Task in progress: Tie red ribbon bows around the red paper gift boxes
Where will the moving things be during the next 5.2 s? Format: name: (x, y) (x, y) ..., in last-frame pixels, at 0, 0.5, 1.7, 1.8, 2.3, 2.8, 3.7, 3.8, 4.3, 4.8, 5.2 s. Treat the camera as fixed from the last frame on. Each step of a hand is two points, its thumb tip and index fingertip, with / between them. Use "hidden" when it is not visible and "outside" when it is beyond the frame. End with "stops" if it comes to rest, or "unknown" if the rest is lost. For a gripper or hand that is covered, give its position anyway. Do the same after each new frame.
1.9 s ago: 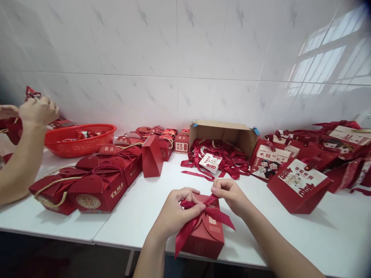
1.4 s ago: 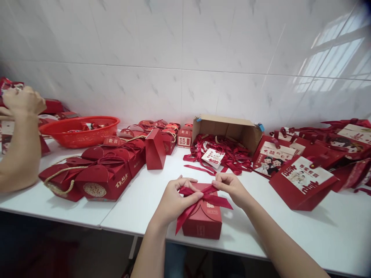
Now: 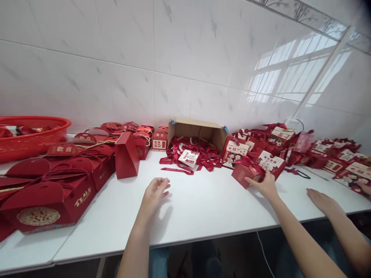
square red gift box with ribbon bow: (247, 173) (256, 171) stops
tapered red paper gift box: (126, 156) (126, 156) (126, 156) (131, 155) (163, 178) (172, 179) (176, 190) (174, 190) (178, 190) (180, 190) (181, 191)
white illustrated card: (188, 158) (188, 158) (188, 158) (188, 158) (190, 160) (196, 154) (183, 166) (180, 167) (180, 174) (180, 177) (181, 178)
left hand: (169, 177)/(167, 183) (132, 183)/(120, 186) (134, 147)/(112, 146) (132, 146)/(121, 147) (156, 161)/(143, 152) (164, 170)/(160, 166) (165, 172)/(163, 165) (162, 172)/(165, 168) (172, 174)/(168, 171) (176, 173)/(170, 172) (178, 174)/(171, 170)
right hand: (245, 176)/(265, 167) (243, 174)/(269, 161) (199, 156)/(202, 150) (197, 158)/(201, 152) (195, 162)/(200, 155) (199, 158)/(202, 152) (186, 173)/(184, 166) (184, 173)/(182, 168) (187, 171)/(191, 156) (186, 167)/(187, 167) (188, 167)/(189, 166)

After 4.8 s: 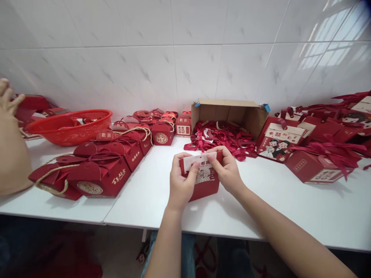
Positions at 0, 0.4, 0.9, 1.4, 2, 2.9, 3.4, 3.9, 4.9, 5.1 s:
left hand: (198, 162)/(191, 159) (199, 162)/(192, 158) (201, 163)/(195, 160) (200, 163)/(193, 159) (201, 159)/(193, 162) (203, 160)/(197, 163) (203, 160)/(197, 164) stops
right hand: (209, 155)/(210, 155) (211, 155)/(213, 154) (212, 156)/(213, 155) (210, 157)/(212, 156) (247, 129)/(245, 127) (233, 138)/(238, 130) (260, 126)/(263, 121) (283, 105)/(314, 92) (198, 148)/(200, 152) (203, 146)/(206, 151)

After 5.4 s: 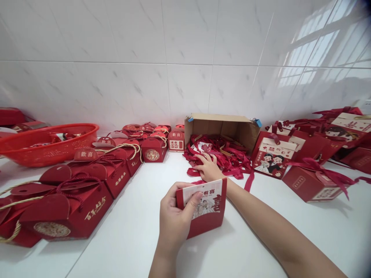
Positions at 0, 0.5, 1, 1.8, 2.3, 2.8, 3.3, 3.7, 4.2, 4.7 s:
tapered red paper gift box: (205, 210) (204, 211) (205, 210) (205, 213) (205, 214) (206, 214) (202, 221) (193, 225) (204, 229) (207, 241)
white illustrated card: (205, 198) (204, 199) (205, 199) (204, 200) (204, 200) (205, 200) (204, 208) (194, 215) (205, 223) (205, 237)
short dark red ribbon strap: hidden hidden hidden (231, 151) (226, 161) (222, 142) (213, 107) (185, 190) (192, 252) (227, 263)
left hand: (202, 191)/(194, 192) (202, 191)/(194, 192) (201, 190)/(193, 191) (202, 190)/(193, 190) (202, 190)/(193, 191) (202, 190)/(193, 190) (201, 198)/(194, 200) (186, 210)/(183, 212) (188, 226)/(186, 230) (198, 235)/(193, 240)
right hand: (199, 170)/(193, 168) (198, 166)/(193, 164) (197, 162)/(195, 164) (232, 158)/(233, 162) (224, 169)/(229, 166) (225, 173)/(224, 166) (223, 128)/(222, 124) (202, 164)/(193, 169) (196, 182)/(186, 193) (201, 201)/(200, 214)

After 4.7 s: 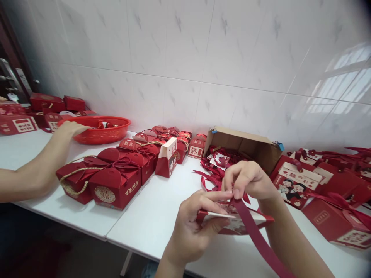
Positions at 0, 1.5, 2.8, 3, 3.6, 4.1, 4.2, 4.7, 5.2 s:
tapered red paper gift box: (235, 223) (204, 207) (218, 207) (219, 206) (217, 206) (218, 207) (218, 207) (225, 201) (219, 194)
white illustrated card: (233, 220) (203, 190) (216, 197) (216, 196) (215, 195) (216, 197) (217, 197) (226, 197) (220, 195)
short dark red ribbon strap: (255, 234) (225, 222) (211, 219) (211, 225) (209, 225) (209, 227) (204, 220) (208, 214) (189, 186)
left hand: (225, 220)/(226, 218) (201, 183)/(196, 184) (216, 194)/(213, 190) (215, 194)/(213, 191) (215, 194)/(215, 191) (217, 196)/(216, 194) (218, 199)/(217, 196) (220, 208)/(221, 188) (192, 192)/(178, 174)
right hand: (233, 192)/(236, 198) (216, 183)/(214, 184) (227, 191)/(220, 194) (226, 193)/(221, 194) (226, 195)/(222, 196) (227, 196)/(223, 197) (226, 195)/(224, 192) (230, 193)/(239, 191) (219, 204)/(230, 201)

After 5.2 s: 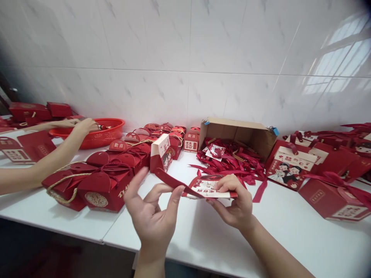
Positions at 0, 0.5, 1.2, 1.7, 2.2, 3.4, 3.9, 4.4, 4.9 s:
tapered red paper gift box: (210, 188) (209, 191) (212, 189) (212, 185) (212, 186) (210, 186) (213, 188) (209, 196) (212, 192)
short dark red ribbon strap: (177, 184) (193, 204) (194, 200) (200, 208) (200, 205) (196, 194) (202, 197) (211, 180) (214, 171)
left hand: (180, 189)/(162, 174) (193, 196)/(197, 192) (197, 195)/(198, 192) (197, 204)/(200, 199) (198, 199)/(208, 188) (196, 190)/(201, 187) (197, 193)/(203, 189) (201, 189)/(193, 167) (190, 184)/(183, 173)
right hand: (210, 198)/(221, 194) (208, 201)/(218, 197) (208, 198)/(219, 194) (209, 197)/(219, 202) (212, 195)/(220, 204) (209, 192)/(220, 198) (211, 194)/(224, 195) (214, 184)/(228, 183) (209, 192)/(216, 178)

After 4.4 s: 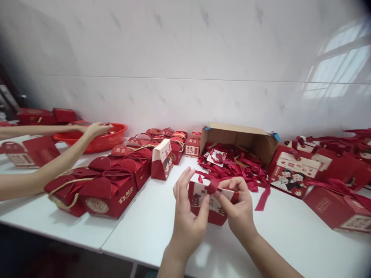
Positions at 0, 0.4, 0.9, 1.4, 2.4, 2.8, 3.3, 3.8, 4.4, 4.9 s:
tapered red paper gift box: (211, 203) (213, 199) (277, 190) (334, 181) stops
white illustrated card: (211, 198) (215, 191) hidden hidden hidden hidden hidden hidden hidden hidden
short dark red ribbon strap: (213, 186) (216, 177) hidden hidden hidden hidden hidden hidden hidden hidden
short tan strap: hidden hidden hidden hidden hidden hidden hidden (238, 165) (250, 163) (256, 170)
left hand: (203, 195)/(195, 173) (192, 190)/(185, 179) (204, 197)/(189, 177) (205, 196)/(191, 177) (207, 213)/(199, 199) (208, 218)/(200, 202) (208, 218)/(200, 200) (208, 217)/(200, 199) (206, 218)/(199, 199) (206, 215)/(198, 198)
right hand: (216, 190)/(231, 190) (211, 198)/(218, 184) unknown

